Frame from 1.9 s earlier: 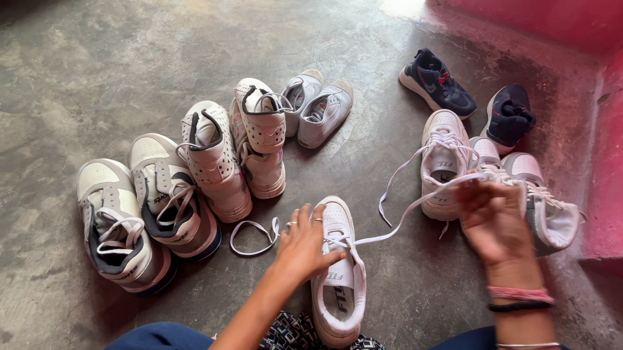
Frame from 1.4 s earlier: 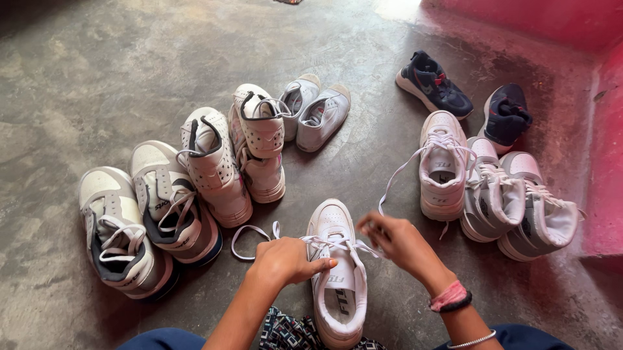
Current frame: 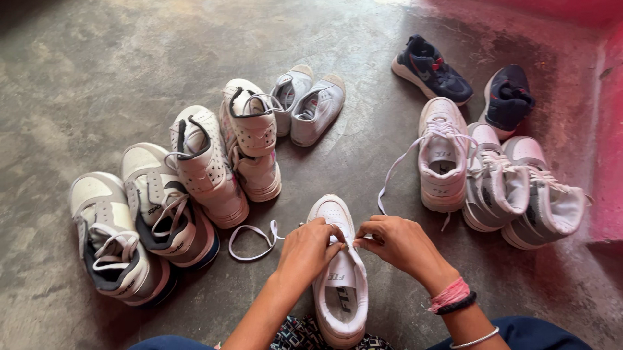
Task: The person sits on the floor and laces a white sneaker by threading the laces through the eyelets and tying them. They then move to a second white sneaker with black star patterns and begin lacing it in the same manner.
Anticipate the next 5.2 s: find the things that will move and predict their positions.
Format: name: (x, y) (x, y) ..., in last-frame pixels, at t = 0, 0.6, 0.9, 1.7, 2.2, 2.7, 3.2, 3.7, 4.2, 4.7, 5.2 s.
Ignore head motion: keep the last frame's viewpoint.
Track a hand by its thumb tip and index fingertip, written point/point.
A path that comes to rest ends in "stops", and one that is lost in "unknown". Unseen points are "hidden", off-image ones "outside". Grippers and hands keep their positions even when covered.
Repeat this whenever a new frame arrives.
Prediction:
white shoelace: (345, 242) (340, 239) (338, 237) (343, 238) (348, 238) (348, 236) (343, 235) (336, 230) (342, 229) stops
left hand: (342, 247)/(340, 241) (338, 234)/(336, 235) (326, 229)/(328, 238) (334, 230)/(322, 230) (346, 263)/(314, 226) (344, 244)/(338, 232) (340, 235)/(339, 237) (320, 221)/(319, 229) (334, 226)/(330, 228) (340, 235)/(341, 230) (338, 228)/(334, 241)
right hand: (357, 244)/(363, 237) (347, 234)/(358, 251) (348, 236)/(358, 250) (354, 239)/(356, 245) (368, 220)/(368, 234) (366, 221)/(366, 215) (350, 234)/(355, 237) (349, 242)/(353, 235) (356, 229)/(360, 232) (374, 217)/(366, 231) (353, 224)/(353, 240)

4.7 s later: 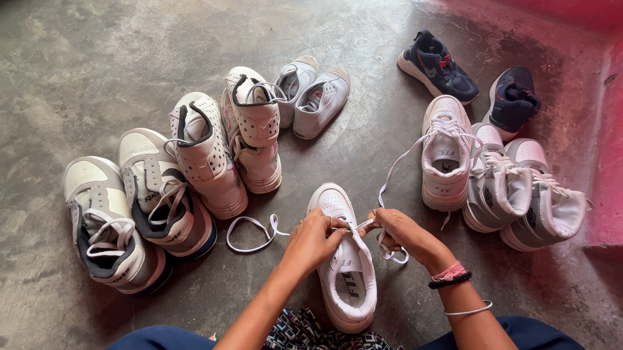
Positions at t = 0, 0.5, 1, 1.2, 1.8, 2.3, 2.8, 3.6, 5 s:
white shoelace: (350, 228) (347, 226) (351, 226) (350, 229) (359, 233) (363, 234) (348, 220) (344, 222) (345, 229)
left hand: (344, 232)/(344, 227) (341, 225)/(337, 238) (347, 224)/(326, 220) (363, 254)/(325, 211) (355, 246)/(344, 214) (366, 248)/(359, 237) (323, 221)/(325, 198) (322, 217)/(311, 193) (338, 259)/(312, 213)
right hand: (378, 215)/(370, 229) (357, 222)/(357, 237) (363, 218)/(363, 235) (381, 212)/(379, 227) (385, 225)/(389, 221) (372, 245)/(379, 240) (362, 230)/(367, 219) (363, 233)/(371, 230) (379, 222)/(394, 238)

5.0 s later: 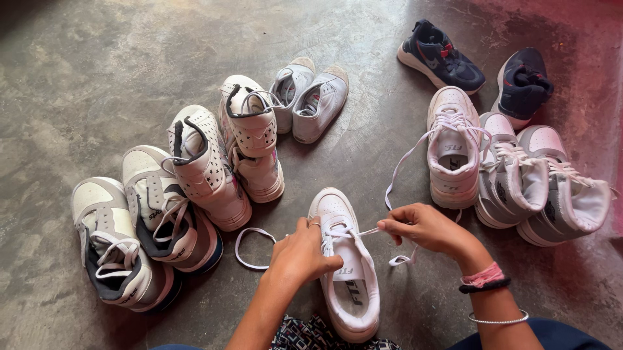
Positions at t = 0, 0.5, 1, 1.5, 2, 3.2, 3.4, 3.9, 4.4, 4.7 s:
white low-top sneaker: (344, 265) (344, 268) (339, 285) (339, 285) (339, 285) (339, 285) (339, 285) (348, 282) stops
white shoelace: (347, 233) (350, 235) (351, 228) (334, 223) (326, 229) (341, 250) (340, 258) (364, 250) (342, 245) (344, 244)
left hand: (339, 266)/(312, 219) (333, 238)/(331, 220) (353, 213)/(350, 219) (323, 193)/(328, 192) (208, 157)/(221, 147) (298, 231)/(313, 229) (342, 254)/(343, 247) (349, 269)/(329, 249) (327, 251)/(325, 246) (327, 252)/(326, 248)
right hand: (381, 226)/(398, 241) (513, 167)/(423, 159) (433, 187)/(437, 176) (352, 221)/(365, 207) (347, 215)/(337, 216) (362, 252)/(381, 222) (346, 263)/(341, 233) (408, 220)/(398, 209) (353, 256)/(357, 250) (353, 258)/(357, 250)

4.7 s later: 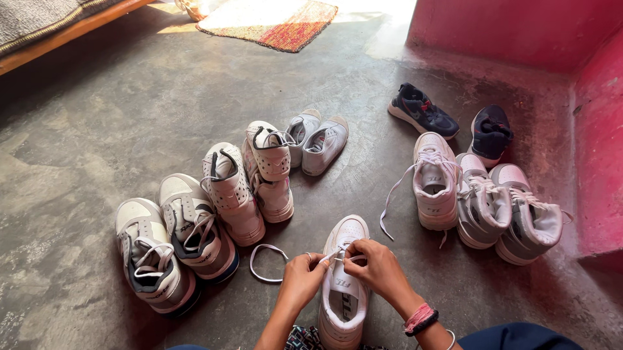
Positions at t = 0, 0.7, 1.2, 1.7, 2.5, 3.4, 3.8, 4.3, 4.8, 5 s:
white low-top sneaker: (345, 282) (345, 282) (344, 284) (342, 282) (331, 284) (334, 286) (329, 287) (332, 285) stops
white shoelace: (339, 253) (339, 255) (337, 256) (328, 254) (320, 256) (329, 256) stops
left hand: (325, 261)/(324, 259) (330, 256)/(326, 257) (326, 254)/(323, 257) (222, 218)/(224, 215) (287, 253)/(294, 244) (320, 259)/(317, 252) (317, 258)/(317, 263) (314, 253)/(319, 268) (303, 251)/(312, 255) (295, 256)/(288, 262)
right hand: (346, 262)/(350, 257) (342, 260)/(346, 255) (340, 263)/(346, 247) (341, 268)/(359, 224) (357, 244)/(355, 239) (337, 256)/(338, 253) (326, 264)/(328, 258) (345, 244)/(341, 255) (358, 241)/(354, 235) (362, 234)/(359, 230)

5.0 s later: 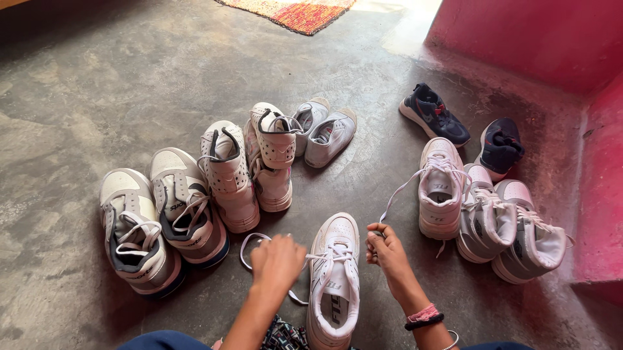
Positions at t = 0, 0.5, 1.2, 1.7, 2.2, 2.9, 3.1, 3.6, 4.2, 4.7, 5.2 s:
white shoelace: (329, 255) (332, 253) (321, 247) (319, 247) (333, 253) (347, 239) (352, 246) (352, 251) (363, 258) (351, 257) (360, 244)
left hand: (298, 248)/(290, 253) (309, 257)/(313, 247) (278, 202)/(286, 221) (247, 191)/(266, 199) (303, 210)/(306, 204) (316, 219)/(312, 216) (297, 210)/(295, 206) (338, 243)/(345, 242) (356, 246)/(353, 251) (339, 241)/(351, 236) (355, 244)/(351, 249)
right hand: (370, 234)/(367, 230) (353, 241)/(347, 243) (331, 258)/(329, 244) (329, 260)/(326, 251) (338, 245)/(336, 246) (437, 203)/(426, 216) (496, 202)/(480, 226) (520, 206)/(519, 226) (509, 201)/(489, 220) (488, 200)/(471, 218) (429, 209)/(412, 213)

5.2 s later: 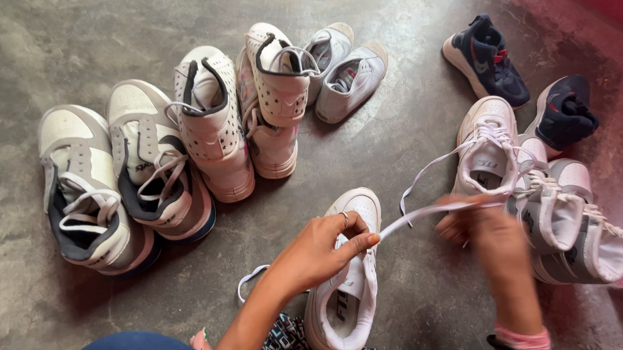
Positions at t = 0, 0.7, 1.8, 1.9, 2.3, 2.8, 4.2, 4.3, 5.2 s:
white low-top sneaker: (345, 272) (349, 269) (349, 269) (349, 269) (349, 269) (349, 268) (348, 256) stops
white shoelace: (378, 237) (375, 241) (355, 246) (361, 241) (361, 242) (362, 242) (362, 232) stops
left hand: (374, 244)/(366, 245) (373, 233)/(374, 220) (357, 201)/(352, 185) (387, 233)/(384, 215) (369, 237)/(371, 216) (366, 232)/(364, 227) (358, 240)/(351, 233) (359, 240)/(351, 234) (358, 241)/(350, 238)
right hand: (475, 203)/(447, 201) (391, 241)/(379, 255) (396, 230)/(404, 222) (370, 240)/(376, 229) (377, 237)/(377, 222) (374, 237)/(381, 228) (369, 258)/(376, 213) (372, 258)/(374, 213) (375, 258)/(372, 210)

